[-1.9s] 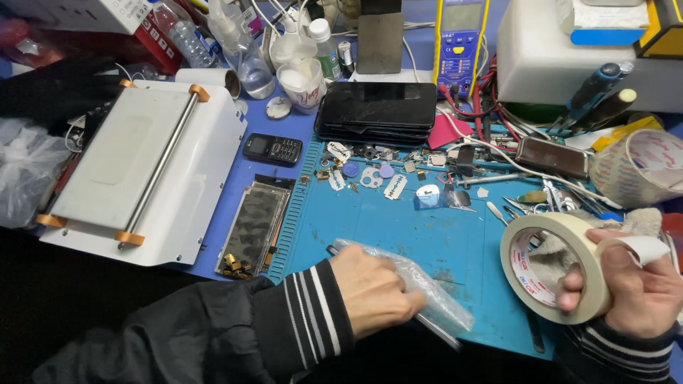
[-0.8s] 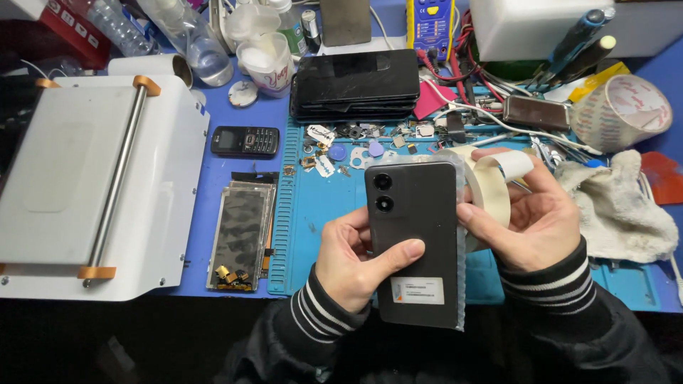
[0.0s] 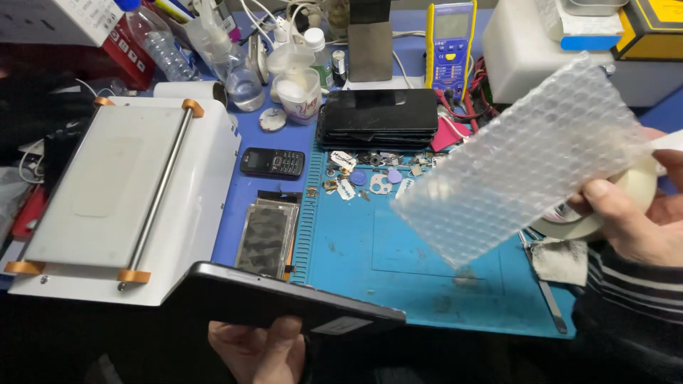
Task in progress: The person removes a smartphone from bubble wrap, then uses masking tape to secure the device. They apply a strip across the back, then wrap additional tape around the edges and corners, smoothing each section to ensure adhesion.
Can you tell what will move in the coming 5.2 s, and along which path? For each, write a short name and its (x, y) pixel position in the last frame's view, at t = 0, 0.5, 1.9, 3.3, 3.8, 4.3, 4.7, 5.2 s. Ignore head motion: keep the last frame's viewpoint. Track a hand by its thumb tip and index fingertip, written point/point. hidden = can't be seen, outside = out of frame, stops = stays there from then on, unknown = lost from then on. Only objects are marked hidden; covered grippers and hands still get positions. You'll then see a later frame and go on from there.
dark grey smartphone: (283, 301) (270, 303) (418, 215) (403, 245) (411, 245) stops
bubble wrap sleeve: (518, 162) (492, 281) (461, 296) stops
masking tape roll: (598, 197) (540, 208) (488, 227) (493, 269) (496, 265) (483, 259) stops
left hand: (288, 325)/(252, 307) (280, 321)/(264, 304) (412, 261)/(361, 201) (398, 249)/(402, 227) (413, 249)/(406, 208) (428, 257)/(420, 218) (434, 257)/(419, 214) (418, 255)/(396, 231)
right hand: (602, 194)/(641, 143) (536, 242)/(519, 179) (466, 242)/(502, 191) (513, 257)/(489, 257) (459, 265)/(467, 271) (449, 263)/(470, 276) (448, 265)/(469, 273) (459, 263)/(469, 255)

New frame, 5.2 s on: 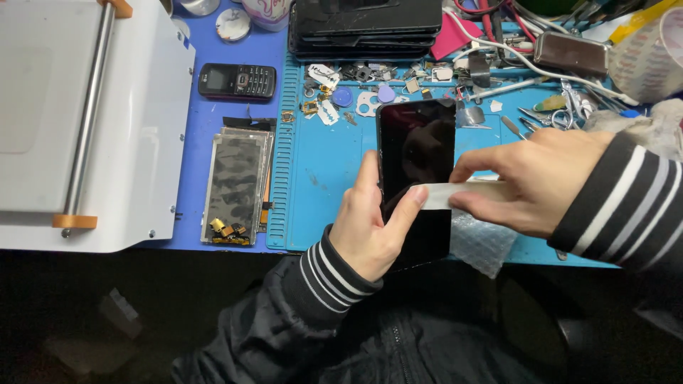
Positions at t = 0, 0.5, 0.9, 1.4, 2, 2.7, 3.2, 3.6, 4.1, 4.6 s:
dark grey smartphone: (415, 181) (417, 194) (423, 211) (416, 222) (445, 199) (444, 184) (431, 179) (412, 188) (403, 202) (410, 205)
masking tape roll: (499, 194) (529, 203) (556, 213) (546, 224) (535, 216) (528, 216) (513, 228) (523, 218) (531, 179) (528, 175)
left hand: (420, 189)/(394, 162) (420, 207)/(416, 159) (418, 223)/(414, 166) (404, 233)/(416, 163) (431, 215)/(422, 151) (447, 239)/(450, 142) (444, 248)/(445, 151) (432, 252)/(440, 153) (407, 247)/(432, 169) (415, 233)/(436, 185)
right hand: (466, 197)/(477, 188) (496, 219)/(494, 212) (510, 235)/(487, 241) (503, 245)/(472, 250) (500, 228)/(483, 236) (489, 226)/(470, 221) (491, 240)/(459, 235) (496, 239)/(466, 234) (500, 207)/(491, 214) (481, 196)/(479, 210)

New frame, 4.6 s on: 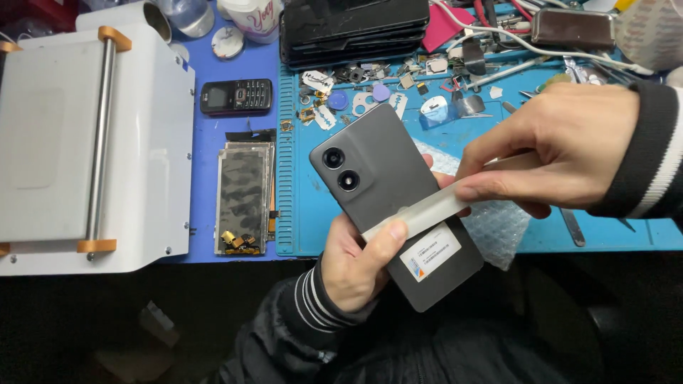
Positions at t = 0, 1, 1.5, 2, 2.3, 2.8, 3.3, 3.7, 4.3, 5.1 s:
dark grey smartphone: (395, 207) (398, 237) (407, 212) (400, 214) (404, 206) (412, 186) (416, 183) (415, 172) (403, 185) (407, 198)
masking tape roll: (514, 165) (509, 210) (505, 199) (496, 206) (498, 199) (504, 189) (490, 195) (495, 193) (503, 190) (497, 151)
left hand: (401, 234)/(420, 185) (410, 248)/(420, 165) (406, 222)/(407, 202) (406, 221)/(390, 163) (405, 216)/(370, 145) (426, 211)/(362, 119) (431, 214)/(415, 123) (429, 241)/(410, 117) (421, 249)/(390, 136) (425, 229)/(436, 166)
right hand: (469, 191)/(470, 205) (463, 231)/(460, 253) (460, 212)/(468, 233) (451, 216)/(464, 237) (453, 212)/(470, 237) (460, 195)/(469, 218) (462, 210)/(447, 203) (468, 227)/(448, 227) (491, 218)/(480, 217) (460, 180)/(479, 172)

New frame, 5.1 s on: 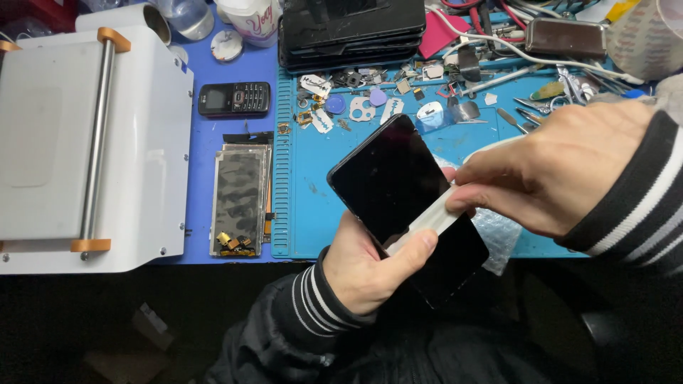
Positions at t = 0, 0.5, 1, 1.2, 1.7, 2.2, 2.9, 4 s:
dark grey smartphone: (409, 209) (398, 200) (387, 192) (381, 196) (366, 188) (362, 176) (385, 180) (331, 199)
masking tape roll: (502, 160) (496, 168) (492, 195) (483, 174) (491, 162) (524, 142) (477, 150) (504, 181)
left hand: (427, 241)/(439, 176) (441, 218)/(431, 184) (424, 211)/(417, 191) (426, 208)/(410, 193) (426, 218)/(407, 186) (378, 162)/(370, 154) (409, 167)/(402, 159) (332, 186)/(334, 164)
right hand: (463, 189)/(482, 181) (465, 195)/(465, 189) (458, 203)/(442, 195) (455, 207)/(438, 190) (453, 183)/(442, 158) (491, 169)/(494, 103) (441, 174)/(449, 118) (470, 214)/(455, 186)

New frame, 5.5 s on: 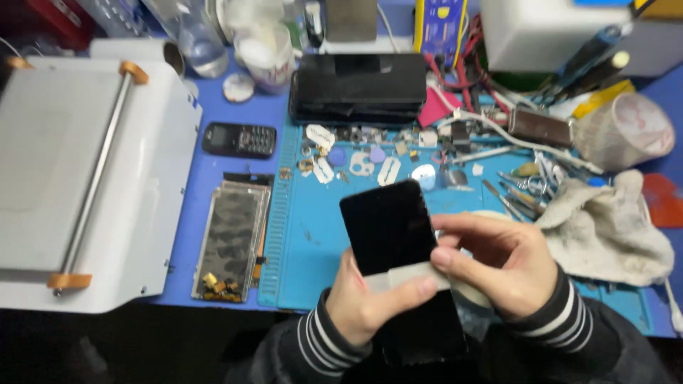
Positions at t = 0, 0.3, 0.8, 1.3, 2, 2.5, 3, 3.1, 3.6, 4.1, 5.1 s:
dark grey smartphone: (403, 272) (398, 270) (420, 284) (401, 274) (416, 298) (428, 322) (420, 302) (433, 324) (422, 300) (402, 282) (397, 287)
left hand: (425, 282)/(429, 238) (432, 289)/(437, 243) (433, 286)/(423, 237) (392, 217)/(371, 196) (406, 243)/(378, 219) (424, 265)/(392, 238) (412, 251)/(381, 225) (424, 262)/(395, 234) (414, 247)/(387, 221) (395, 230)/(371, 208) (390, 235)/(364, 214)
right hand: (444, 263)/(434, 228) (439, 264)/(430, 227) (435, 198)/(444, 232) (427, 226)/(425, 230) (446, 228)/(448, 248) (453, 204)/(457, 243) (451, 239)/(455, 241) (458, 211)/(462, 244) (450, 234)/(456, 239) (438, 257)/(430, 230) (433, 254)/(435, 244)

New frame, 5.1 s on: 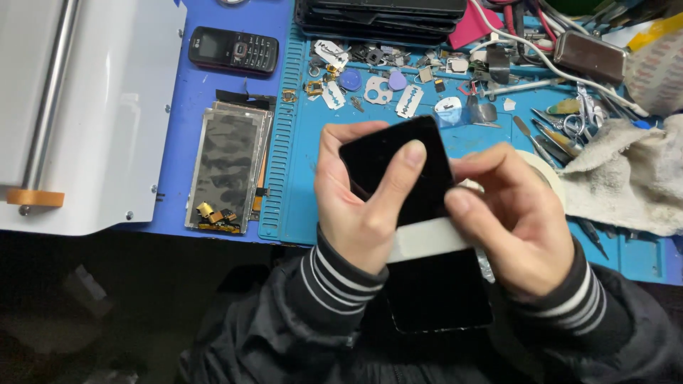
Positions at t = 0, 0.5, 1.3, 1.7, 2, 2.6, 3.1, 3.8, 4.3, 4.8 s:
dark grey smartphone: (420, 226) (443, 249) (443, 262) (445, 254) (437, 244) (448, 247) (455, 253) (424, 232) (438, 255) (445, 300)
left hand: (423, 165)/(391, 138) (446, 183)/(414, 153) (455, 204)/(424, 171) (454, 190)/(423, 159) (442, 179)/(413, 149) (444, 183)/(411, 153) (451, 187)/(414, 158) (419, 169)/(402, 144) (431, 179)/(426, 158) (447, 258)/(444, 228)
right hand: (463, 193)/(467, 181) (508, 128)/(498, 191) (518, 151)/(492, 172) (476, 197)/(480, 154) (515, 136)/(483, 150) (475, 155)/(491, 199) (479, 151)/(480, 193) (461, 207)/(460, 151) (462, 193)/(464, 135) (500, 235)/(481, 231)

